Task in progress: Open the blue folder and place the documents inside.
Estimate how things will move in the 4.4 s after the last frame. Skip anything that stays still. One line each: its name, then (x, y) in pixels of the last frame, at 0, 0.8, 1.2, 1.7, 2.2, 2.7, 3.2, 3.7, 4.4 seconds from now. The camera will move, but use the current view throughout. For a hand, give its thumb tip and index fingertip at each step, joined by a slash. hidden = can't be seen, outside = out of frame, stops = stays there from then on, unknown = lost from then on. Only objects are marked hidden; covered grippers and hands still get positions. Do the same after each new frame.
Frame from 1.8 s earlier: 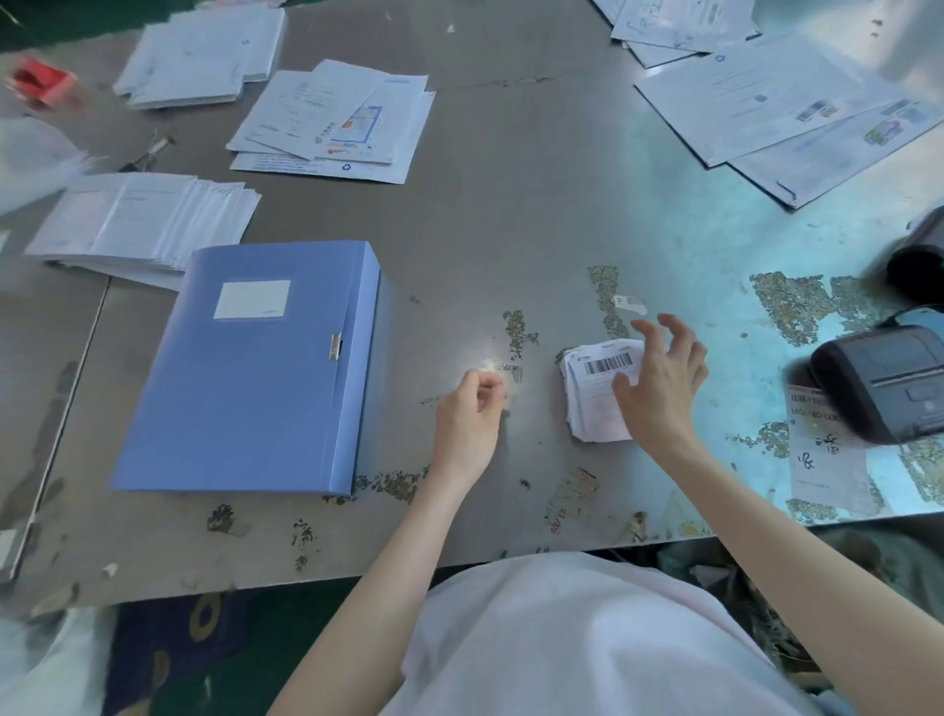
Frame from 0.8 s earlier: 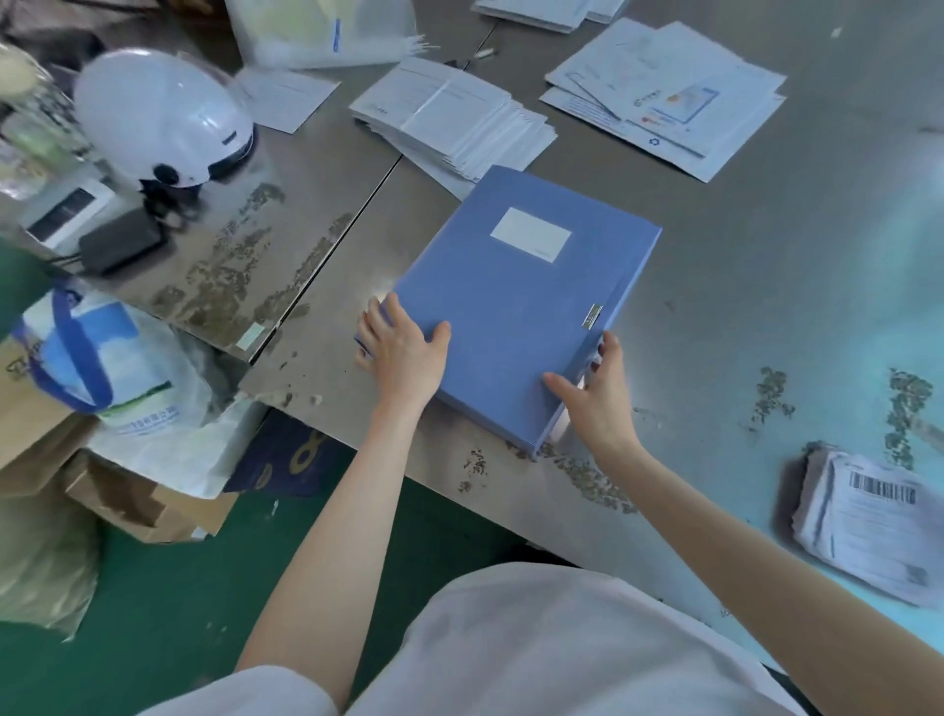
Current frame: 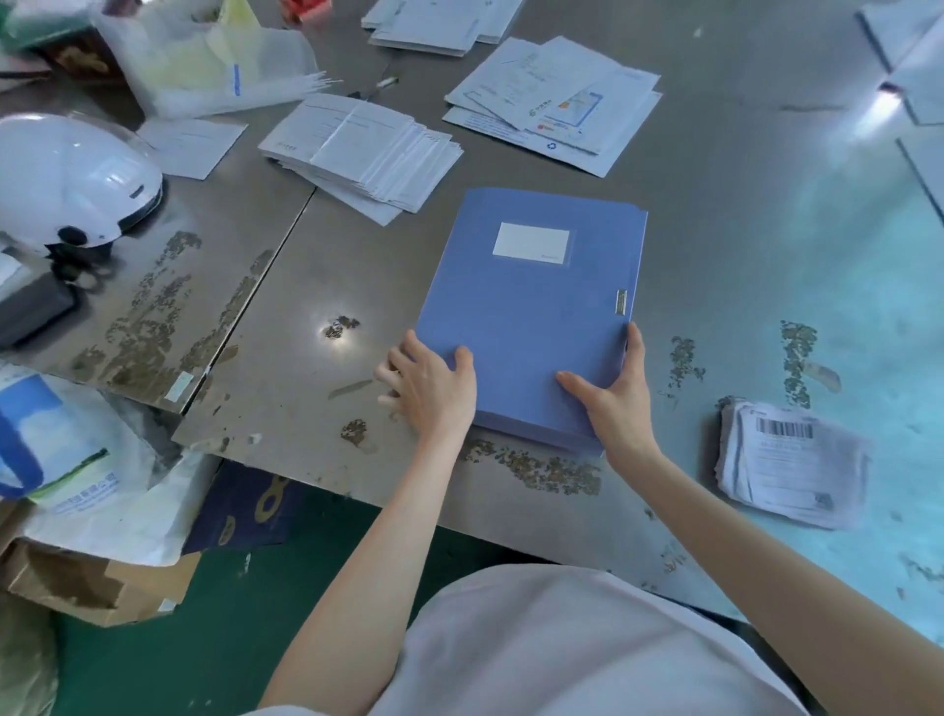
blue box folder: (534, 310) (596, 329) (594, 328) (591, 327) (592, 326) (590, 328) (591, 328) (591, 330) (570, 329)
left hand: (455, 351)/(410, 338) (618, 430)/(593, 373) (641, 453)/(629, 384) (638, 451)/(608, 374) (646, 456)/(631, 373) (646, 464)/(637, 386) (634, 413)/(631, 393) (600, 382)/(594, 407) (374, 392)/(373, 381)
right hand: (559, 371)/(624, 319) (678, 398)/(699, 357) (705, 425)/(704, 382) (690, 432)/(693, 383) (692, 453)/(696, 374) (687, 464)/(684, 367) (671, 460)/(686, 373) (672, 458)/(688, 370) (563, 440)/(569, 399)

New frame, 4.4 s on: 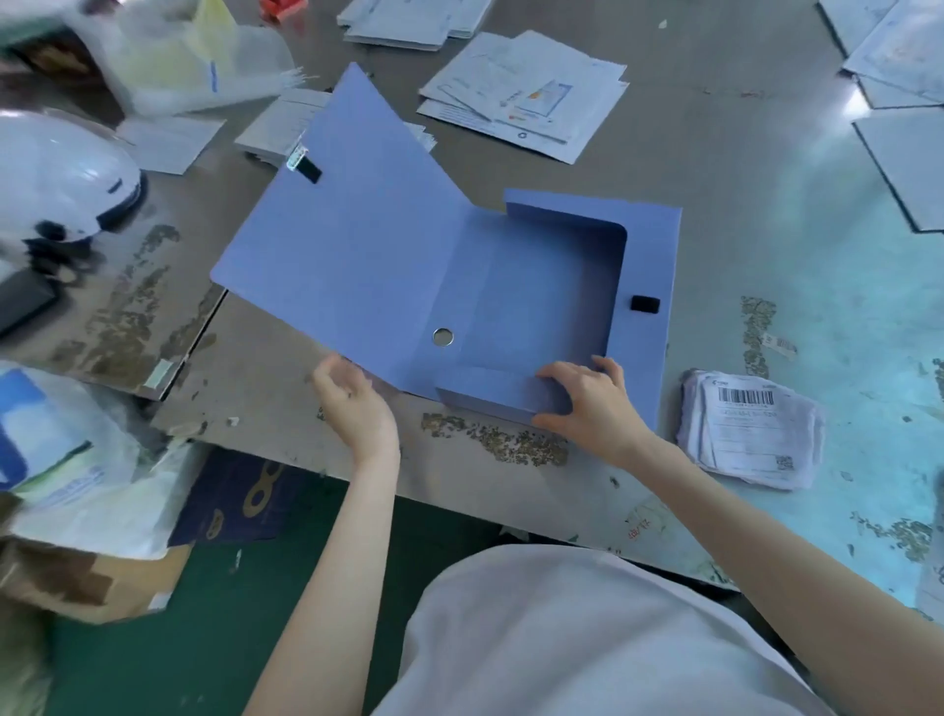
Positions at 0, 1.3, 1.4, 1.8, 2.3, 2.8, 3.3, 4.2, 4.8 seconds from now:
stack of white barcode slips: (751, 428) (751, 428) (751, 428) (743, 433) (831, 405) (816, 387) (659, 317) (575, 369) (575, 369)
blue box folder: (543, 307) (567, 336) stops
left hand: (349, 368)/(349, 358) (773, 402)/(767, 368) (775, 408)/(760, 374) (765, 418)/(754, 379) (843, 379)/(845, 364) (786, 376)/(771, 341) (609, 322)/(607, 323) (521, 350)/(520, 353) (393, 386)/(348, 387)
right hand: (533, 412)/(540, 374) (786, 449)/(835, 424) (779, 457)/(832, 436) (762, 465)/(812, 447) (820, 425)/(828, 398) (825, 407)/(847, 380) (683, 334)/(697, 296) (670, 368)/(668, 324) (623, 371)/(652, 327)

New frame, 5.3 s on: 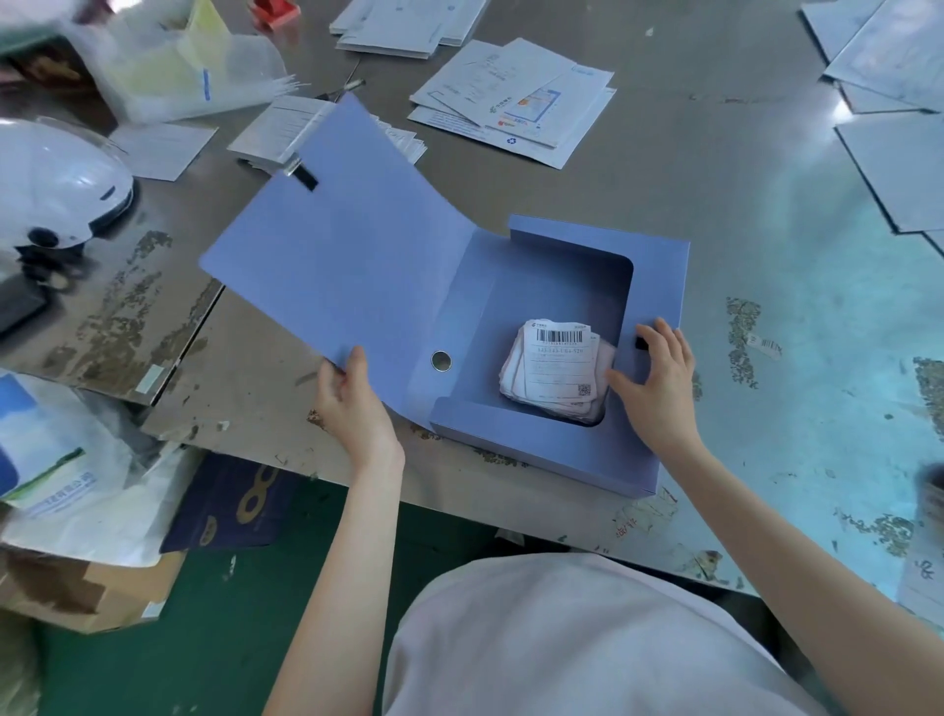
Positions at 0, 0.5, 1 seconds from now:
blue box folder: (549, 338) (556, 339) (573, 342)
left hand: (363, 351)/(366, 346) (520, 378)/(511, 343) (581, 443)/(579, 409)
right hand: (614, 370)/(640, 327) (674, 335)/(661, 320) (682, 334)/(663, 325)

